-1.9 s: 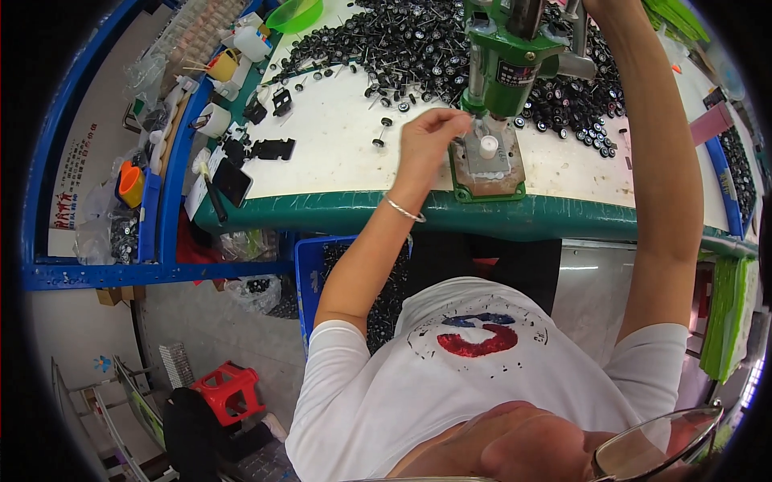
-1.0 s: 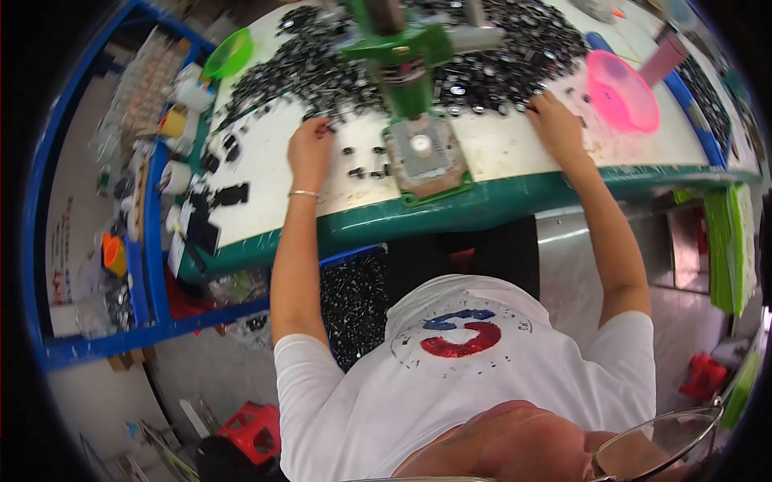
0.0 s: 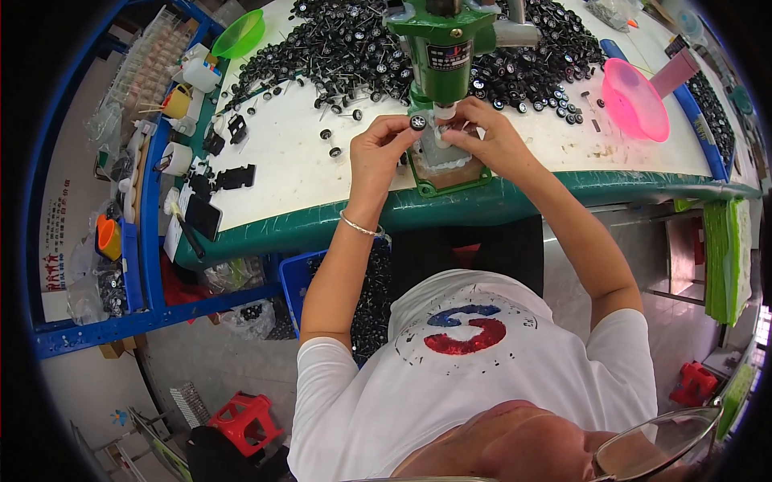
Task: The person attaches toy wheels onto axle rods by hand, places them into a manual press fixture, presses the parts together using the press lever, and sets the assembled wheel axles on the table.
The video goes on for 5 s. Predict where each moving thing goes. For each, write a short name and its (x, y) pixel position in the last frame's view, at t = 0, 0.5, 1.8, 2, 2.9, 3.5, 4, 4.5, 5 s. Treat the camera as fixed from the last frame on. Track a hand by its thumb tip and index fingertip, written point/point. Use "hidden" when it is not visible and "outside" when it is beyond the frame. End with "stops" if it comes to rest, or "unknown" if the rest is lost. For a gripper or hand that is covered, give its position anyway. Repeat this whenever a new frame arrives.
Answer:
axle rod with black wheel: (417, 123) (441, 122) (443, 125) (440, 123) hidden hidden hidden hidden hidden
axle rod with black wheel: hidden hidden hidden hidden (354, 114) (350, 110) (419, 122) (442, 121) (441, 124)
black toy wheel: hidden hidden hidden hidden (540, 106) (525, 107) (439, 133) stops
left hand: (415, 132)/(415, 123) (442, 128)/(440, 118) (445, 126)/(445, 119) (442, 123)/(441, 116) (349, 114)/(350, 111) (349, 121)/(348, 115) (421, 132)/(421, 123) (441, 125)/(440, 116) (442, 124)/(439, 116)
right hand: (444, 140)/(441, 127) (468, 117)/(464, 85) unknown

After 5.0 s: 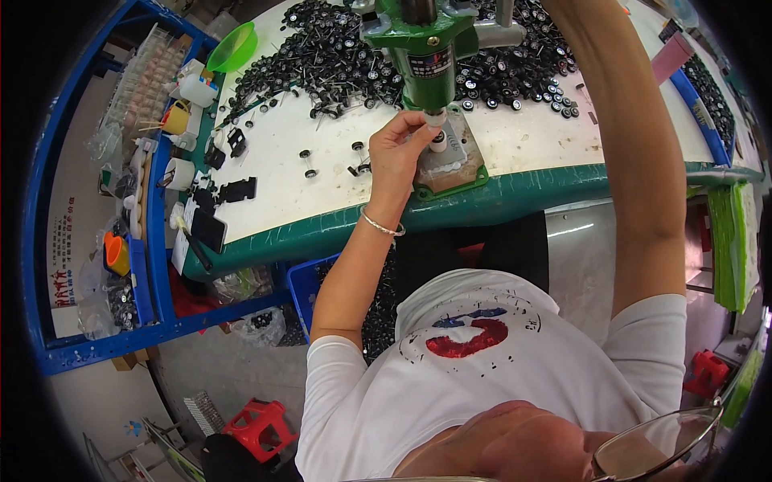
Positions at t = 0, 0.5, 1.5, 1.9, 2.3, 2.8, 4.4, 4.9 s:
metal press lever: (504, 12) (522, 14) (492, 1) (492, 1) (492, 1) (492, 1) (502, 11) (489, 15)
axle rod with black wheel: hidden hidden hidden hidden (349, 114) (349, 101) (437, 127) (437, 133)
black toy wheel: hidden hidden hidden (549, 104) (495, 114) (435, 134) stops
left hand: (436, 127)/(434, 119) (438, 128)/(437, 122) (329, 155)/(322, 152) (349, 112)/(348, 108) (351, 119)/(345, 120) (352, 114)/(345, 101) (440, 129)/(440, 121) (439, 133)/(437, 126)

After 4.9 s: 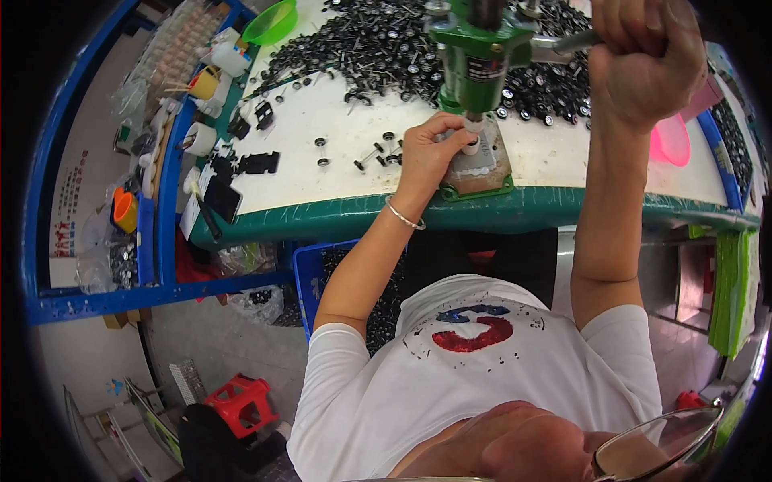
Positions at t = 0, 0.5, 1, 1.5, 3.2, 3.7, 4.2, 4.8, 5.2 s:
metal press lever: (577, 41) (559, 19) (550, 18) (550, 18) (563, 33) (578, 41) (550, 18) (557, 25) (557, 25)
axle rod with black wheel: (472, 135) (434, 122) hidden hidden hidden hidden hidden hidden hidden
black toy wheel: (472, 142) (431, 137) hidden hidden hidden hidden hidden hidden hidden
axle rod with black wheel: hidden hidden (368, 109) (376, 91) (471, 130) (473, 133) (454, 117) hidden hidden
black toy wheel: hidden hidden (602, 135) (547, 123) (473, 139) (473, 140) (454, 132) hidden hidden
left hand: (474, 136)/(473, 128) (429, 122)/(426, 116) (382, 114)/(372, 116) (381, 96)/(375, 96) (474, 129)/(474, 122) (472, 133)/(472, 126) (454, 119)/(453, 113) (366, 109)/(359, 105) (364, 103)/(362, 96)

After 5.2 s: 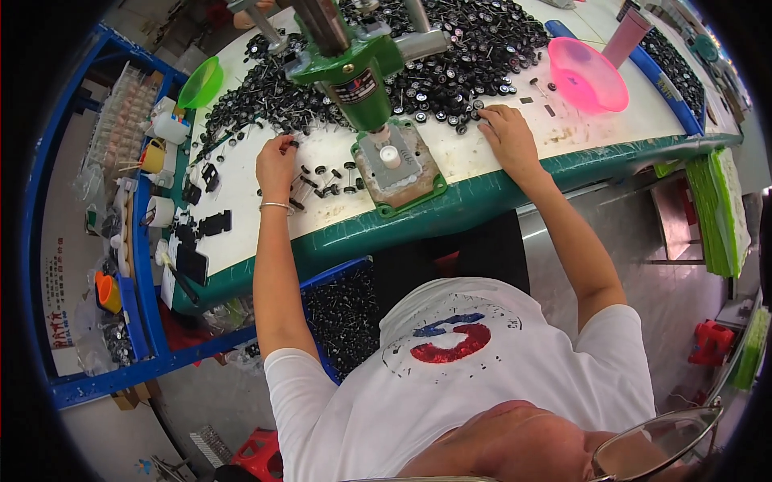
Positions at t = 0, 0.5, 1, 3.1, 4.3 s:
metal press lever: (417, 16) (417, 16) (417, 16) hidden (436, 16)
axle rod with black wheel: (293, 143) (279, 137) (296, 139) (387, 139) hidden
black toy wheel: (478, 116) (487, 128) (410, 125) (391, 150) hidden
left hand: (295, 146)/(291, 139) (274, 140)/(274, 141) (300, 145)/(297, 135) (388, 142)/(385, 134) (302, 148)/(298, 145)
right hand: (485, 127)/(484, 111) (477, 141)/(478, 127) (412, 134)/(410, 119) unknown

